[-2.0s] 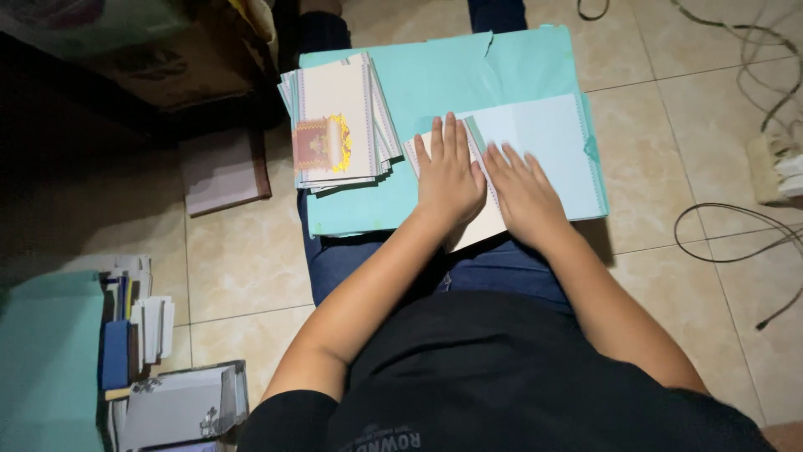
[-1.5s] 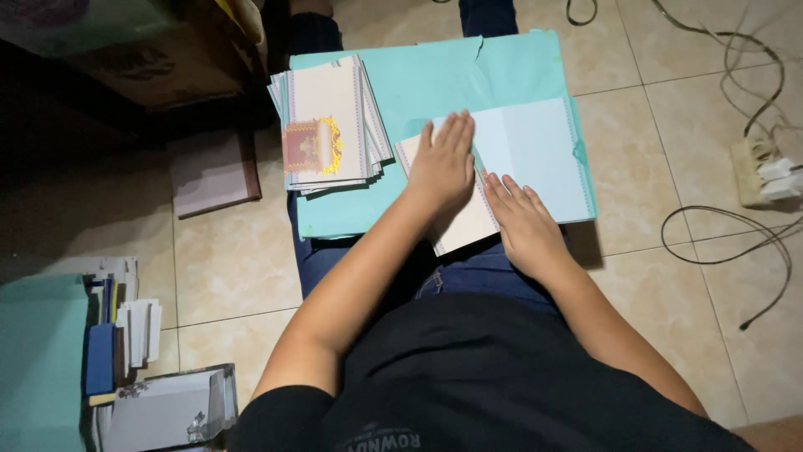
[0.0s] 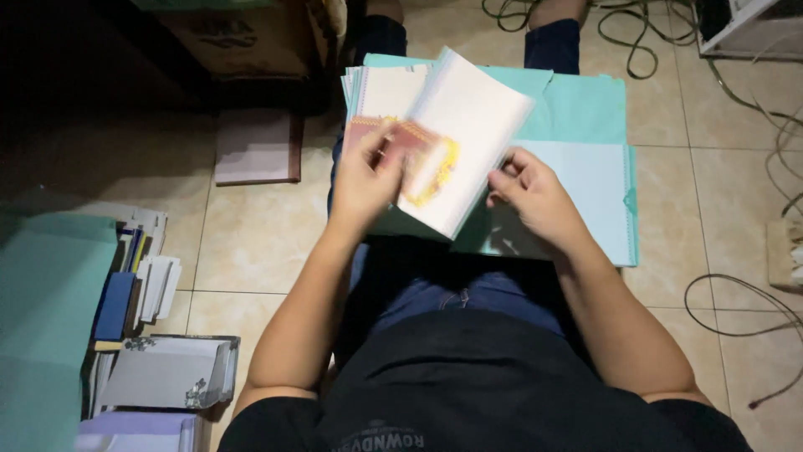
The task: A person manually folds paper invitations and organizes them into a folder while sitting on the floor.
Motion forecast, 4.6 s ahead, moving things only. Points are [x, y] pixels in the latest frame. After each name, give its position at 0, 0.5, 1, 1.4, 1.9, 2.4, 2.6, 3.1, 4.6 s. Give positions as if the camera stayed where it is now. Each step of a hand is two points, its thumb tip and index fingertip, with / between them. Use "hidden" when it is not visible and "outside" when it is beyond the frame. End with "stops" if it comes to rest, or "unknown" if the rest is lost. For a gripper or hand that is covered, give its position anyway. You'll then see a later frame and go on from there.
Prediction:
cream invitation card with gold ornament: [457, 143] [382, 113] stops
stack of unfolded pale blue invitation sheets: [546, 201] [546, 201] [546, 201] [546, 201] [546, 201] [546, 201] [546, 201] [543, 194] [588, 205]
left hand: [403, 155]/[394, 125] [360, 131]/[346, 98] [374, 187]/[386, 162] [420, 199]/[435, 174] [461, 223]/[475, 204] [547, 207]/[550, 178] [542, 218]/[544, 177] [544, 220]/[556, 190] [496, 190]/[491, 173]
right hand: [494, 174]/[489, 163] [596, 440]/[621, 433] [605, 436]/[637, 415] [474, 436]/[435, 426] [504, 447]/[490, 436] [510, 440]/[475, 435] [529, 386]/[530, 389] [586, 214]/[636, 201] [683, 236]/[703, 214]

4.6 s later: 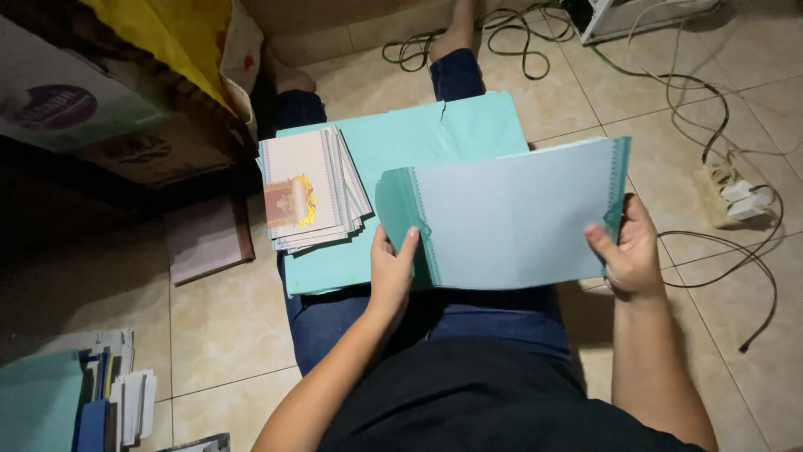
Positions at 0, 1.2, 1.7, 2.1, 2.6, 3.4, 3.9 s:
stack of unfolded pale blue invitation sheets: [507, 220] [506, 226] [504, 224] [488, 213] [472, 218] [476, 216] [485, 212]
left hand: [413, 234]/[408, 218] [415, 250]/[388, 207] [414, 254]/[399, 217] [412, 230]/[399, 216] [358, 251]/[357, 235] [236, 249]/[284, 228] [227, 258]/[275, 227]
right hand: [590, 230]/[601, 205] [594, 233]/[620, 187] [571, 239]/[577, 214] [549, 227]/[557, 211] [519, 211]/[531, 195] [528, 212]/[532, 197] [550, 202]/[547, 184]

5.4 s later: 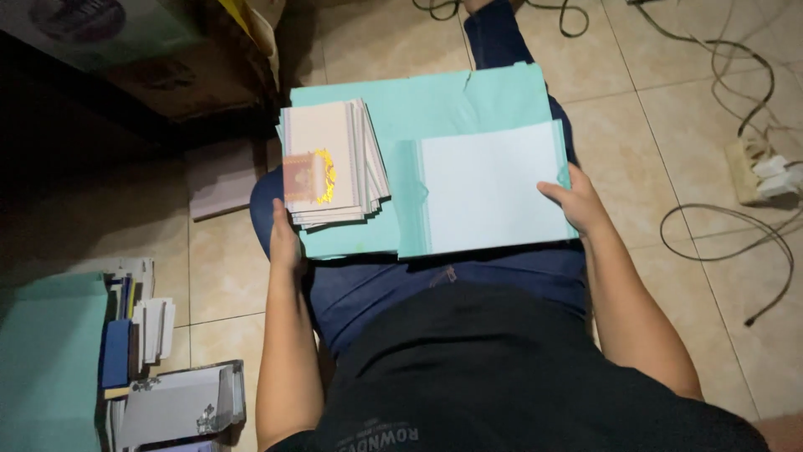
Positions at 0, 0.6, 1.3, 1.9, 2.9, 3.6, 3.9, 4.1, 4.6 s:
cream invitation card with gold ornament: hidden hidden hidden [494, 181] [452, 188] stops
stack of unfolded pale blue invitation sheets: [484, 191] [479, 195] [490, 192] [484, 189] [471, 216] stops
left hand: [278, 191]/[295, 193] [292, 209]/[303, 216] [456, 272]/[462, 271] [501, 206]/[498, 164] [459, 173]/[459, 148] [470, 180]/[462, 149] stops
right hand: [537, 188]/[544, 171] [536, 179]/[544, 164] [537, 187]/[554, 167] [536, 179]/[558, 161] [490, 212]/[480, 174] [493, 181]/[480, 143] [495, 205]/[482, 166] [491, 189]/[480, 153] [495, 215]/[487, 180]

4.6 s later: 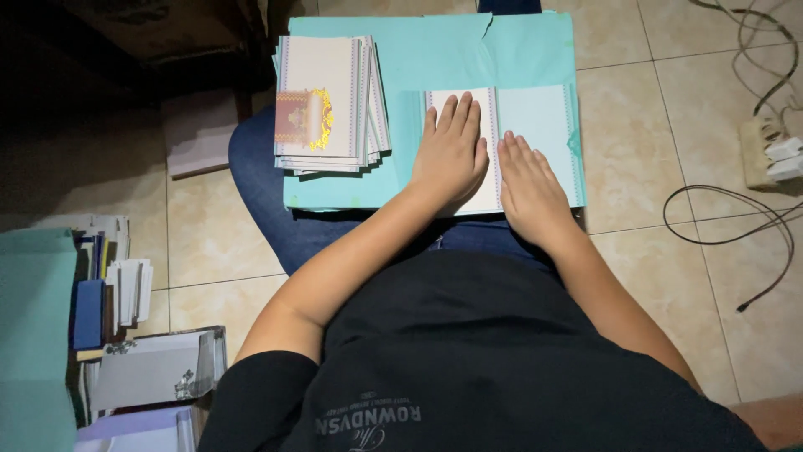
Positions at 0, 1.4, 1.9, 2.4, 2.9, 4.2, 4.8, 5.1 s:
cream invitation card with gold ornament: [462, 151] [460, 154] [461, 155] [467, 154] [573, 31] [452, 154] stops
left hand: [484, 141]/[475, 105] [476, 140]/[472, 105] [474, 145]/[472, 111] [475, 140]/[461, 73] [432, 126]/[437, 108] [484, 134]/[491, 99] [469, 154]/[472, 116] [470, 156]/[472, 118]
right hand: [507, 179]/[500, 141] [498, 197]/[492, 159] [494, 126]/[485, 93] [487, 142]/[493, 106] [596, 141]/[572, 115] [491, 189]/[481, 156] [488, 187]/[483, 151] [492, 137]/[487, 102]

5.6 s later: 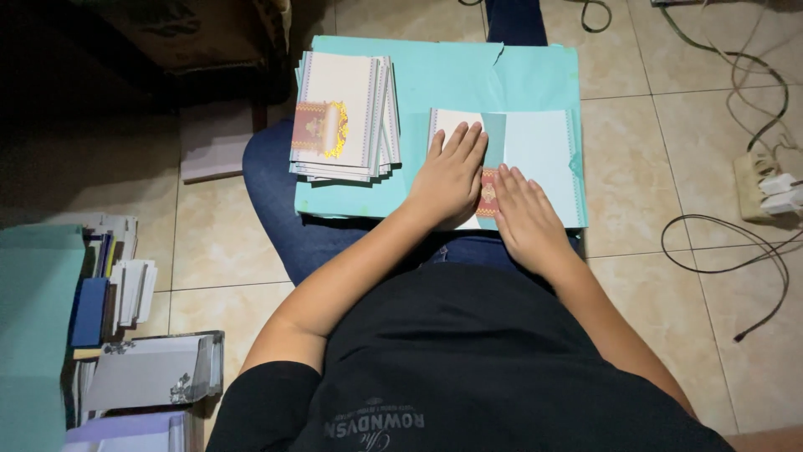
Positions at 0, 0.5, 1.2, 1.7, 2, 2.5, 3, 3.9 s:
cream invitation card with gold ornament: [463, 169] [469, 170] [485, 175] [488, 173] [474, 169] stops
left hand: [478, 169]/[483, 134] [476, 165]/[481, 137] [502, 183]/[522, 158] [499, 183]/[507, 177] [499, 181]/[514, 151] [484, 176]/[488, 140] stops
right hand: [496, 211]/[495, 173] [502, 182]/[501, 149] [522, 196]/[534, 149] [520, 195]/[545, 149] [509, 181]/[516, 151] [495, 180]/[497, 144] [495, 209]/[498, 172] [499, 173]/[503, 136]

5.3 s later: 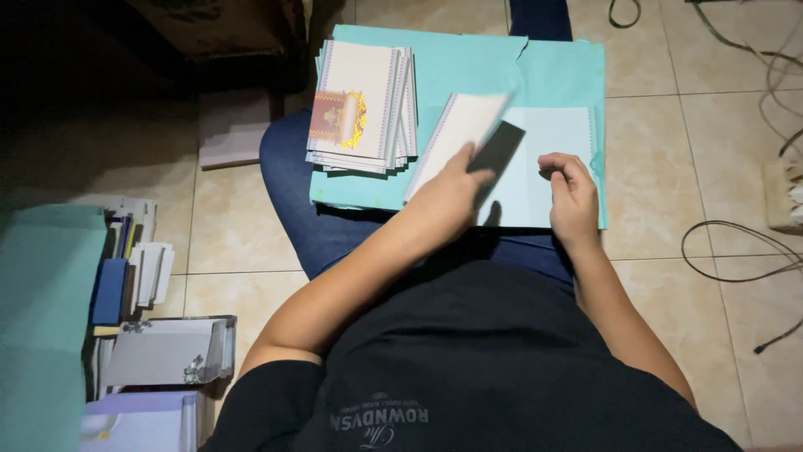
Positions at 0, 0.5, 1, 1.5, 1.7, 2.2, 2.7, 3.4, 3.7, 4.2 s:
cream invitation card with gold ornament: [458, 148] [349, 107] [359, 106] stops
cream invitation card with patterned borders: [527, 167] [527, 167] [531, 165] [544, 154] [513, 162] [496, 168] stops
left hand: [465, 192]/[497, 175] [333, 141]/[327, 112] [518, 193]/[532, 159] [526, 164]/[531, 138] [473, 129]/[486, 111] [510, 168]/[525, 135] [509, 144]/[515, 115] stops
right hand: [559, 173]/[540, 163] [542, 174]/[531, 168] [568, 189]/[620, 165] [537, 220]/[543, 163] [522, 206]/[519, 175] [523, 203]/[516, 172] [525, 198]/[520, 163] [508, 191]/[523, 154] [514, 159]/[528, 122] [512, 171]/[523, 134]

